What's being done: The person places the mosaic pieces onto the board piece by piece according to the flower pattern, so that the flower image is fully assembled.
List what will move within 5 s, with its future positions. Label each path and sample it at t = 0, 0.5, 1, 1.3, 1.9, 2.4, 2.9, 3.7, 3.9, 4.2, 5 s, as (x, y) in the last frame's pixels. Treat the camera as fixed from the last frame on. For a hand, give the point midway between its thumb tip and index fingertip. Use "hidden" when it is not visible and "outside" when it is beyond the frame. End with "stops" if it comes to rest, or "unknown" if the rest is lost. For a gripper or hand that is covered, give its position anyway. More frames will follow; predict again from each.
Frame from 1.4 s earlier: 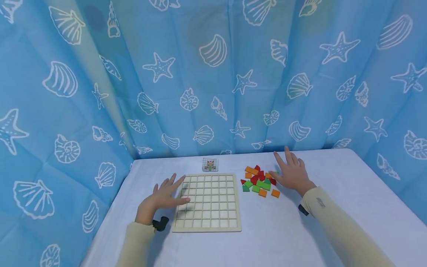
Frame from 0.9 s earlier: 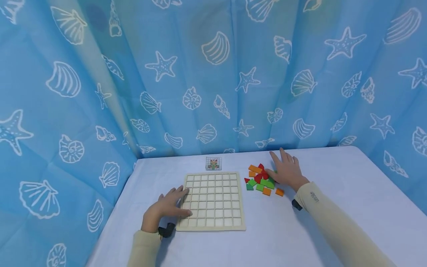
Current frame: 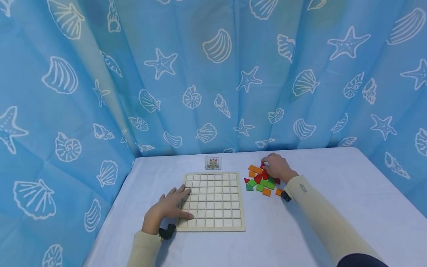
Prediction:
red quarter-circle mosaic piece: (262, 166) (267, 164) (267, 164) (267, 160) (256, 161) (249, 167) (242, 172) (239, 172) (238, 172) (234, 175) (221, 179)
right hand: (263, 165) (266, 165) (267, 165) (266, 160) (255, 160) (247, 167) (242, 171) (238, 171) (237, 172) (233, 174) (224, 176)

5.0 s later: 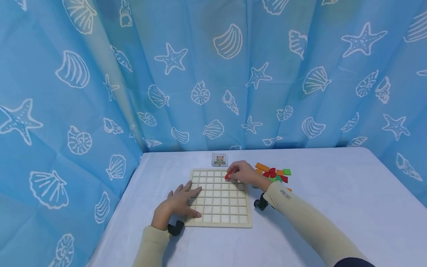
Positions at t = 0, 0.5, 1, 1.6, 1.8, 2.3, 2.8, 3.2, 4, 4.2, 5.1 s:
right hand: (231, 173) (228, 175) (228, 177) (230, 177) (230, 176) (231, 176) (248, 166) (263, 166) (257, 173) (255, 173) (253, 177)

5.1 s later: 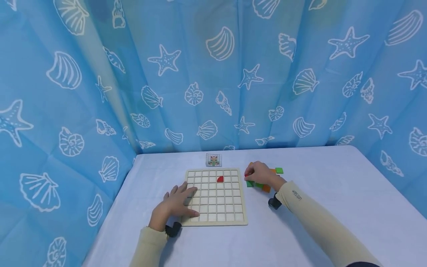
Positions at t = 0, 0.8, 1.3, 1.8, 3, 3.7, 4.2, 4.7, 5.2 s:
red triangle mosaic piece: (247, 176) (248, 169) (240, 166) (233, 167) (221, 171) (212, 177) stops
right hand: (247, 176) (247, 169) (240, 167) (234, 167) (222, 173) (215, 177) stops

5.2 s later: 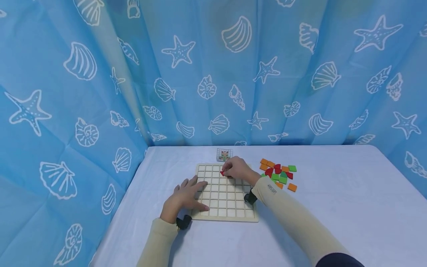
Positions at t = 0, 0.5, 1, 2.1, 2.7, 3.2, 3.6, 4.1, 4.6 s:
right hand: (226, 171) (233, 169) (232, 173) (247, 163) (265, 164) (283, 165) (289, 171) stops

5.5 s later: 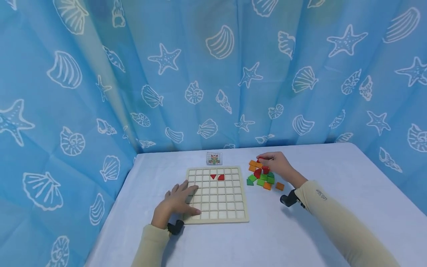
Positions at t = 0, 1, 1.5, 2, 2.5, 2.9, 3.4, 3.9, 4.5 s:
red quarter-circle mosaic piece: (260, 158) (236, 162) (237, 163) (233, 165) (229, 161) (223, 162) (212, 170) (207, 173) (205, 176)
right hand: (260, 158) (235, 163) (235, 163) (232, 164) (230, 161) (223, 163) (213, 168) (209, 172) (209, 174)

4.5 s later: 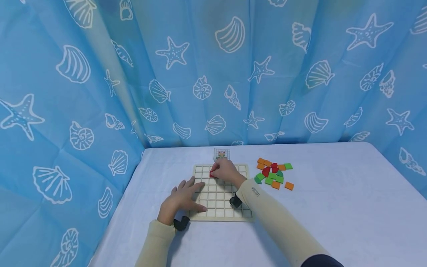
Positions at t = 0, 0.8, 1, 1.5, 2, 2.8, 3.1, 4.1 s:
right hand: (216, 172) (215, 172) (215, 170) (225, 168) (221, 172) (229, 172) (229, 173) (250, 162)

